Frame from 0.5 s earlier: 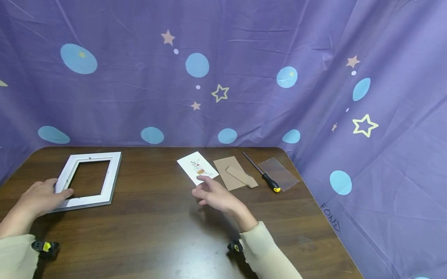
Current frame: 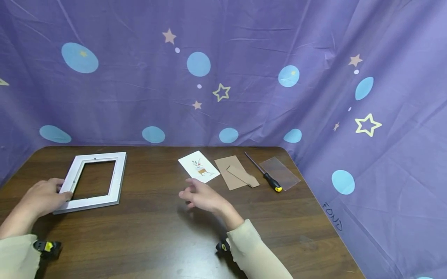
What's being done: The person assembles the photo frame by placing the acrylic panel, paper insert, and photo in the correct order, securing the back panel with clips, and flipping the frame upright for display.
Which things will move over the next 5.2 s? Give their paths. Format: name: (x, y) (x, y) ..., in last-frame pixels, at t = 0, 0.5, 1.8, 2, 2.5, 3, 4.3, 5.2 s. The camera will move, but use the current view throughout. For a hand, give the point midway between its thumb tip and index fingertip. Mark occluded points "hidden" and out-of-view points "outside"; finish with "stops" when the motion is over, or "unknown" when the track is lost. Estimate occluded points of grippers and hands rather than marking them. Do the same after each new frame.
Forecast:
white photo frame: hidden (109, 184) (158, 194) (163, 195) (172, 198) (177, 203) stops
right hand: (178, 187) (176, 190) (176, 194) (179, 194) (188, 198) (194, 202) (205, 186) (278, 172)

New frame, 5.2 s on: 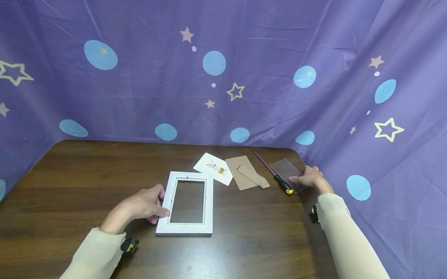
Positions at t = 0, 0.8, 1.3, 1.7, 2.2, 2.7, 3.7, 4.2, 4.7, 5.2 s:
clear acrylic panel: (290, 175) (291, 175) (292, 174) (291, 174) (290, 170) (291, 161) (218, 168) (193, 192) (188, 199) (187, 199)
right hand: (290, 174) (295, 179) (292, 179) (289, 180) (286, 180) (292, 170) (224, 170) (200, 189) (195, 194) (193, 196)

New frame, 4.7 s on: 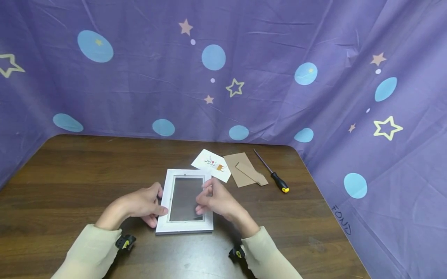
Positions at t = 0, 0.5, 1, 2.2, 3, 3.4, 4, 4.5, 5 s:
right hand: (195, 193) (192, 194) (194, 193) (192, 193) (192, 196) (201, 180) (212, 169) (206, 170) (204, 167)

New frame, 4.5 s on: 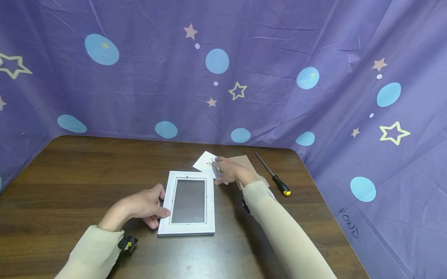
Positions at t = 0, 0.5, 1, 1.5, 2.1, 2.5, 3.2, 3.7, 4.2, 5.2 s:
deer photo card: (212, 166) (211, 165) (211, 163) (212, 156) (212, 152) (209, 165) (207, 177) (198, 187) (192, 195) (190, 199)
right hand: (208, 172) (206, 169) (206, 165) (210, 158) (211, 148) (209, 158) (209, 168) (201, 175) (196, 179) (193, 185)

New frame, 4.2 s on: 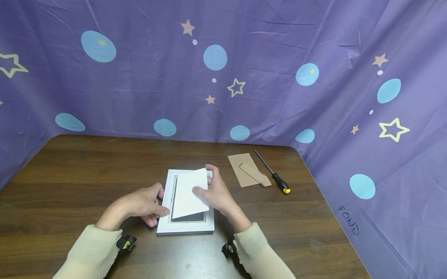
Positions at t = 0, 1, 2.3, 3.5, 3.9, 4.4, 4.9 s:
deer photo card: (191, 193) (187, 197) (188, 198) (188, 199) (188, 198) (184, 199) (184, 199)
right hand: (195, 177) (191, 183) (189, 192) (186, 202) (186, 201) (213, 172) (246, 164)

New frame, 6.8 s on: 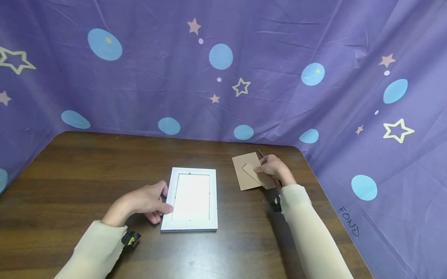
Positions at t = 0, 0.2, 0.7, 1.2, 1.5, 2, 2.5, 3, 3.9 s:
brown back panel with stand: (249, 170) (250, 172) (247, 168) (224, 170) (213, 177) (204, 186) (196, 194) stops
right hand: (252, 167) (253, 169) (250, 166) (230, 167) (219, 173) (211, 179) (202, 185) stops

